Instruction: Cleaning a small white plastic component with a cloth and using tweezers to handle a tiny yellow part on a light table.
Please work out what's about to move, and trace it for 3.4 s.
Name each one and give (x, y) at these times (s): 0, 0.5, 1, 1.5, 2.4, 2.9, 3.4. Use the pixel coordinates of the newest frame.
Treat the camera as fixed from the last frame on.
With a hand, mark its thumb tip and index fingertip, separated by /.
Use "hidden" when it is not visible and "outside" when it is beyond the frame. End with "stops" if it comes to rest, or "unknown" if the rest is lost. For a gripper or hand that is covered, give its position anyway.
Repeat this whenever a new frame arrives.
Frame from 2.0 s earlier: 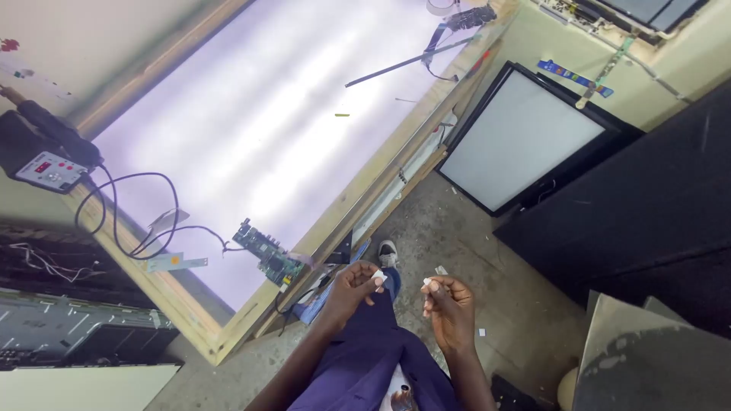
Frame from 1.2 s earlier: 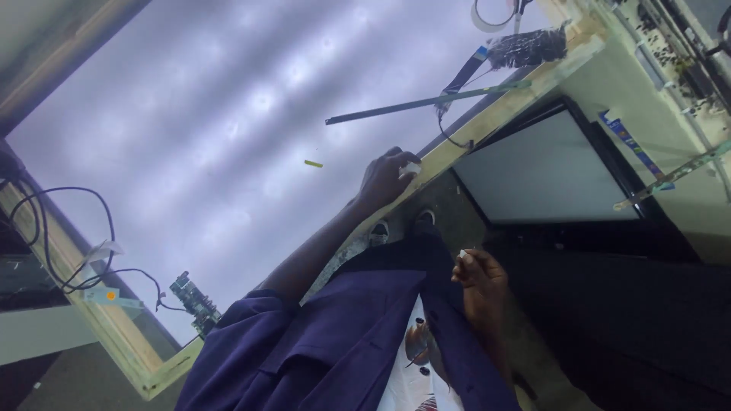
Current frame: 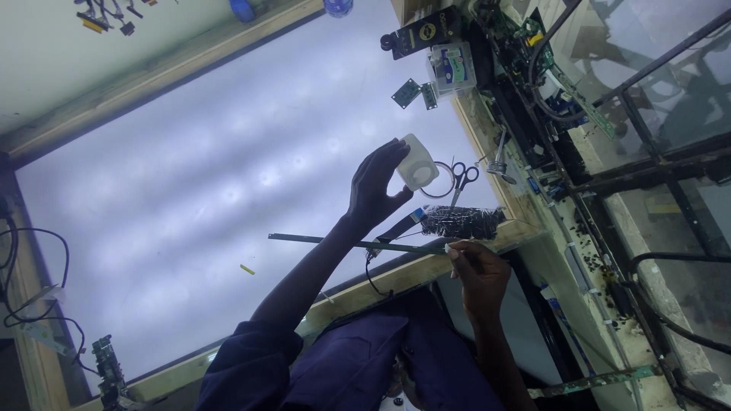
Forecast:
small white plastic bottle: (416, 162) (318, 237) (300, 243) (301, 242) (297, 247) (301, 252) (285, 264)
left hand: (412, 181)/(407, 148) (321, 251)/(311, 234) (302, 253)/(292, 240) (303, 253)/(294, 240) (298, 258)/(288, 243) (303, 264)/(288, 244) (290, 278)/(268, 256)
right hand: (450, 249)/(449, 246) (323, 271)/(318, 270) (308, 282)/(302, 276) (306, 286)/(305, 280) (309, 293)/(311, 279) (309, 289)/(304, 273) (407, 225)/(399, 217)

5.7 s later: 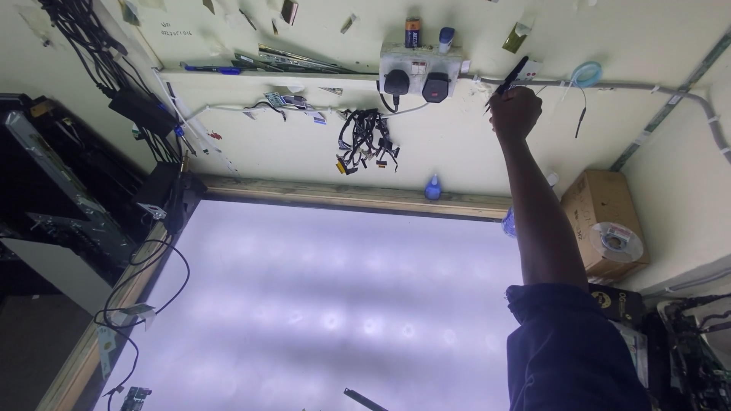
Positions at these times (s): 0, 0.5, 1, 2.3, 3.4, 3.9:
black tweezers: (508, 81) (520, 60) (546, 95) outside outside outside
right hand: (499, 100)/(496, 104) (508, 88)/(512, 94) (532, 106)/(528, 108) outside outside outside

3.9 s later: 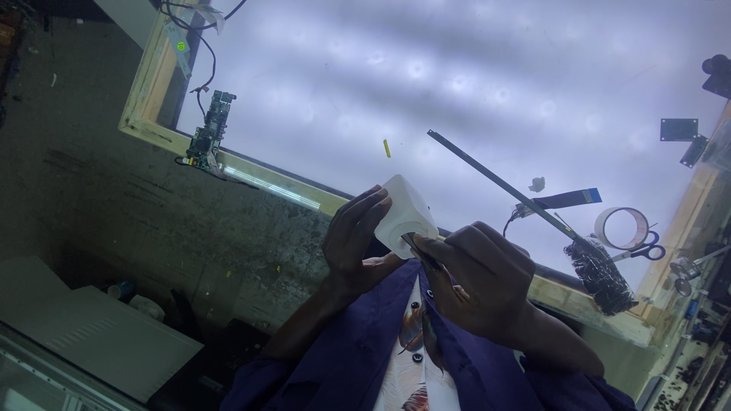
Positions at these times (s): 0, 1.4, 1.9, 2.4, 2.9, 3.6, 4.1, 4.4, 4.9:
small white plastic bottle: (404, 217) (408, 217) (410, 219) (410, 219) (405, 210) (404, 200) (410, 189) (443, 161) (518, 127)
black tweezers: (436, 265) (440, 264) (433, 261) (433, 258) (462, 248) (467, 203) (470, 182) (511, 148) (568, 122)
left hand: (417, 237)/(387, 205) (420, 238)/(389, 207) (415, 242)/(389, 210) (414, 246)/(392, 210) (411, 229)/(385, 198) (398, 224)/(386, 187) (406, 209)/(395, 171) (441, 183)/(431, 142) (513, 146)/(512, 110)
right hand: (428, 245)/(419, 243) (437, 250)/(428, 248) (429, 250)/(425, 248) (435, 248)/(424, 248) (479, 255)/(478, 250) (491, 196)/(491, 193) (482, 175)/(483, 176) (534, 142)/(530, 143) (587, 121)/(584, 121)

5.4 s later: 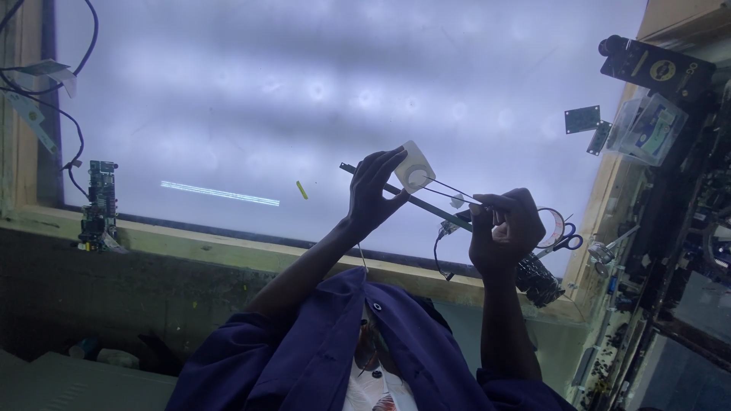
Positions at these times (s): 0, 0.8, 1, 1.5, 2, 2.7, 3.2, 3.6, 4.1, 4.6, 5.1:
small white plastic bottle: (413, 167) (417, 185) (417, 186) (414, 188) (409, 194) (407, 196) (405, 196) (402, 193) (406, 171) (412, 170) (413, 173)
black tweezers: (466, 199) (443, 220) (442, 218) (445, 221) (432, 223) (432, 226) (438, 229) (456, 237) (458, 192) (455, 182) (455, 182)
small white cotton wad: hidden hidden hidden hidden hidden hidden hidden (427, 217) (418, 183) (416, 177) (417, 177)
left hand: (409, 184)/(405, 152) (411, 207)/(411, 178) (413, 208)/(411, 179) (412, 211)/(409, 181) (416, 218)/(409, 188) (418, 220)/(408, 191) (417, 219)/(406, 191) (413, 215)/(402, 186) (413, 195)/(400, 162) (409, 188)/(409, 169) (418, 183)/(420, 177)
right hand: (475, 197)/(476, 197) (438, 211)/(434, 210) (439, 209)/(433, 209) (438, 214)/(436, 214) (431, 222)/(428, 223) (428, 224)/(424, 223) (436, 228)/(432, 226) (458, 238)/(455, 239) (467, 191)/(465, 193) (469, 183)/(467, 185) (471, 184)/(470, 185)

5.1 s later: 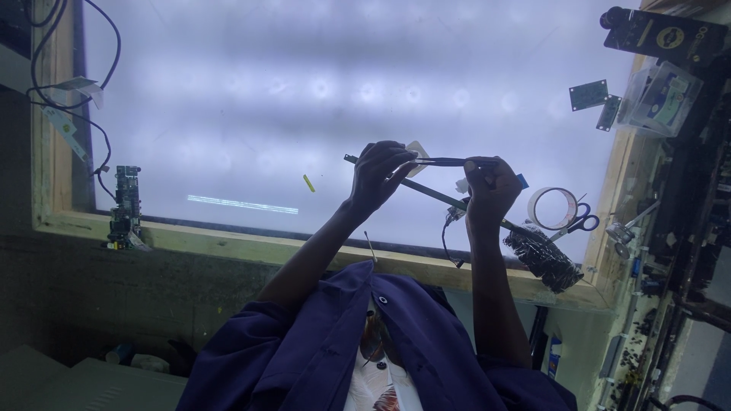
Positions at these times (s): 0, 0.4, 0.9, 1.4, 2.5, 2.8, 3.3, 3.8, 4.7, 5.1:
black tweezers: (452, 161) (469, 161) (483, 158) (489, 137) (480, 145) (480, 145) hidden hidden hidden hidden
small white cotton wad: (414, 158) (414, 157) (415, 158) hidden (425, 195) (387, 228) (318, 178) (319, 162) (310, 169) (299, 182)
left hand: (415, 164)/(416, 158) (412, 159)/(414, 159) (417, 160)/(416, 160) (416, 159)/(419, 153) (388, 198)/(388, 187) (308, 204)/(310, 197) (286, 168)/(288, 167) (290, 172)/(289, 178) (285, 184)/(290, 174) (278, 185)/(281, 184)
right hand: (468, 162)/(468, 163) (484, 165)/(485, 165) (498, 162)/(497, 164) (501, 157)/(502, 153) (424, 192)/(421, 192) (389, 225)/(386, 224) (322, 177)/(317, 174) (320, 160)/(321, 159) (313, 165)/(312, 168) (302, 178)/(300, 182)

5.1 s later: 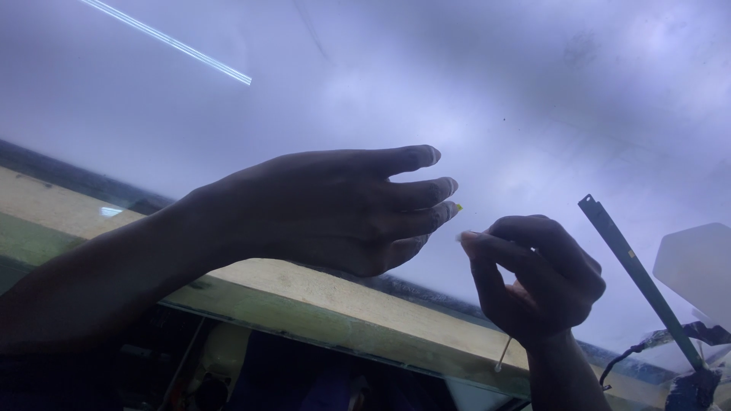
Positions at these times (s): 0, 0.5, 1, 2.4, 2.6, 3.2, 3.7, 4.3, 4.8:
small white cotton wad: (461, 237) (439, 238) hidden hidden hidden hidden (430, 240) (435, 240) (437, 238)
left hand: (408, 230)/(405, 218) (411, 209)/(357, 226) (425, 213)/(347, 226) (417, 208)/(332, 228) (414, 203)/(330, 229) (408, 206)/(326, 232) (404, 202)/(332, 231) (405, 205)/(339, 233) (407, 213)/(352, 229)
right hand: (470, 229)/(471, 245) (444, 230)/(448, 247) (435, 232)/(431, 238) (436, 232)/(428, 241) (445, 233)/(433, 241) (449, 235)/(430, 244) (459, 229)/(436, 238) (458, 229)/(443, 237) (458, 226)/(450, 238)

